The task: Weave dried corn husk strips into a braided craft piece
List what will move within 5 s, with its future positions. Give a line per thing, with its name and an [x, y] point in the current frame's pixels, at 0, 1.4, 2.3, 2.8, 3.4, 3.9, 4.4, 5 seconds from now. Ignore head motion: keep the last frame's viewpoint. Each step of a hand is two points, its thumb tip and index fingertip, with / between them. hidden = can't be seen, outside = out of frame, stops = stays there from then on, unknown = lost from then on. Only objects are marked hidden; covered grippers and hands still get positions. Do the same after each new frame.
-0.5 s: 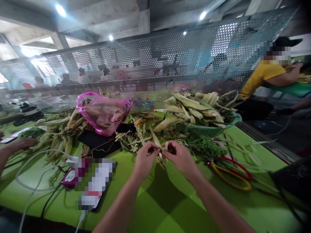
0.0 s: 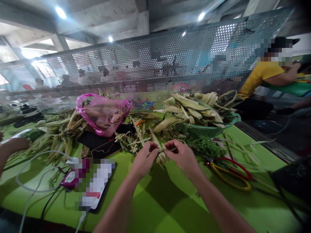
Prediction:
knotted corn husk braid: [161, 154] [167, 160] [160, 152] [159, 151] [166, 156] stops
left hand: [157, 150]/[159, 151] [167, 160]/[167, 166] [159, 147]/[158, 152] [158, 146]/[158, 151] [166, 155]/[169, 158] [167, 158]/[169, 161] [167, 155]/[167, 158] [166, 153]/[168, 159]
right hand: [165, 151]/[165, 149] [166, 146]/[167, 148] [167, 148]/[169, 154] [166, 147]/[164, 148] [167, 145]/[167, 147] [165, 149]/[164, 150] [168, 143]/[166, 142] [167, 145]/[167, 148]

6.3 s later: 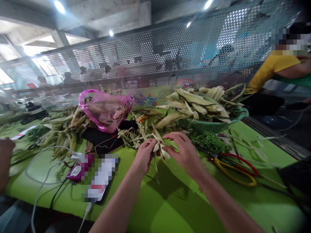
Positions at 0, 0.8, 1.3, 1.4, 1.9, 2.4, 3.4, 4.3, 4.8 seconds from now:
knotted corn husk braid: [160, 148] [160, 150] [164, 148] [165, 148] [163, 149] [166, 149] [164, 150] [171, 147] [168, 149]
left hand: [157, 140]/[157, 144] [161, 145]/[161, 144] [166, 148]/[166, 146] [165, 147]/[166, 146] [165, 147]/[165, 148] [168, 148]/[166, 148] [163, 143]/[163, 151] [170, 154]/[170, 155] [168, 153]/[170, 153]
right hand: [166, 146]/[164, 142] [165, 148]/[160, 145] [168, 143]/[168, 146] [169, 143]/[170, 145] [165, 146]/[166, 143] [168, 143]/[170, 145] [171, 141]/[172, 142] [173, 138]/[176, 139] [167, 144]/[170, 145]

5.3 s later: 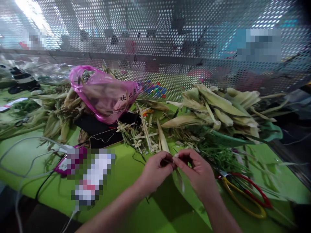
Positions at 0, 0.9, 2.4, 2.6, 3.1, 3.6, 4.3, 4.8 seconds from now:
knotted corn husk braid: [175, 161] [173, 160] [175, 164] [169, 156] [166, 162] [166, 158] [162, 156] [164, 159]
left hand: [176, 164]/[176, 165] [176, 166]/[172, 160] [176, 167]/[173, 165] [172, 159]/[169, 158] [169, 154]/[164, 154] [165, 154]/[161, 152] [162, 151]/[158, 152] [166, 154]/[161, 154]
right hand: [175, 158]/[177, 159] [173, 158]/[177, 154] [174, 157]/[176, 155] [173, 157]/[173, 152] [174, 157]/[174, 162] [174, 156]/[173, 153] [161, 161]/[162, 162] [165, 165]/[163, 160]

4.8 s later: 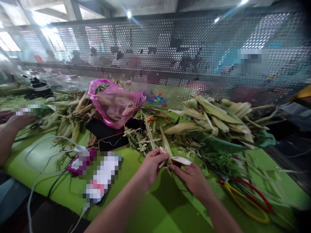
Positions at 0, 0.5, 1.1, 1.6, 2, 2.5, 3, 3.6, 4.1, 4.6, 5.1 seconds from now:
knotted corn husk braid: [169, 160] [173, 181] [174, 187] stops
long pale corn husk strip: [150, 135] [150, 135] [149, 136] [164, 134] [167, 136] [167, 137] [167, 139] [171, 126] [185, 133] [165, 138] [153, 131]
left hand: [171, 154]/[166, 156] [176, 183]/[174, 179] [167, 164]/[168, 168] [165, 148]/[162, 151] [166, 148]/[165, 152] [167, 150]/[164, 152] [166, 156]/[167, 153] [149, 142]/[150, 142] [148, 142]/[147, 142] [143, 139]/[143, 138] [145, 140]/[147, 138]
right hand: [170, 165]/[167, 162] [176, 154]/[175, 151] [155, 145]/[156, 145] [167, 150]/[168, 154] [169, 151]/[170, 154] [170, 151]/[172, 154] [164, 141]/[161, 139] [169, 130]/[167, 131] [181, 138]/[179, 137] [167, 141]/[167, 135] [156, 137]/[158, 138]

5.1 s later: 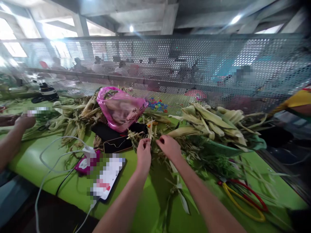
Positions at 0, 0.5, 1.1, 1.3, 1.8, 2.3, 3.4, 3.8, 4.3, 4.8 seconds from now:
long pale corn husk strip: [155, 135] [164, 140] [161, 144] [160, 144] [163, 145] [163, 146] [177, 146] [244, 131] [169, 143] [161, 145]
narrow corn husk strip: [150, 133] [152, 138] [154, 139] stops
left hand: [149, 142]/[149, 141] [154, 149]/[154, 136] [167, 149]/[161, 151] [167, 149]/[160, 152] [168, 151]/[164, 151] [169, 151]/[166, 152] [146, 139]/[145, 140] [146, 139]/[146, 138] [172, 153]/[172, 156] [169, 151]/[165, 154]
right hand: [158, 141]/[160, 142] [171, 141]/[171, 144] [170, 154]/[172, 151] [168, 156]/[170, 157] [171, 154]/[170, 161] [171, 154]/[171, 160] [195, 150]/[197, 153] [222, 148]/[222, 151] [170, 157]/[172, 156] [169, 161]/[168, 158]

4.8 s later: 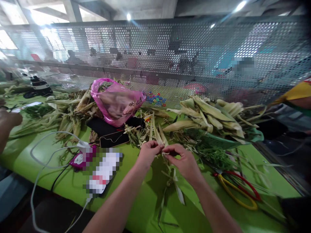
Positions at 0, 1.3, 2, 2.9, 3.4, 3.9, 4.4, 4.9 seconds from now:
long pale corn husk strip: [158, 138] [160, 138] [164, 137] [163, 138] [163, 139] stops
left hand: [166, 144]/[162, 148] [168, 150]/[165, 151] [171, 152]/[167, 152] [169, 151]/[165, 153] [169, 149]/[165, 154] [169, 150]/[168, 154] stops
right hand: [166, 154]/[165, 152] [168, 151]/[167, 152] [169, 150]/[171, 150] [171, 151]/[170, 151] [171, 151]/[170, 149] [171, 150]/[170, 151] [172, 150]/[170, 148] [171, 151]/[169, 151]

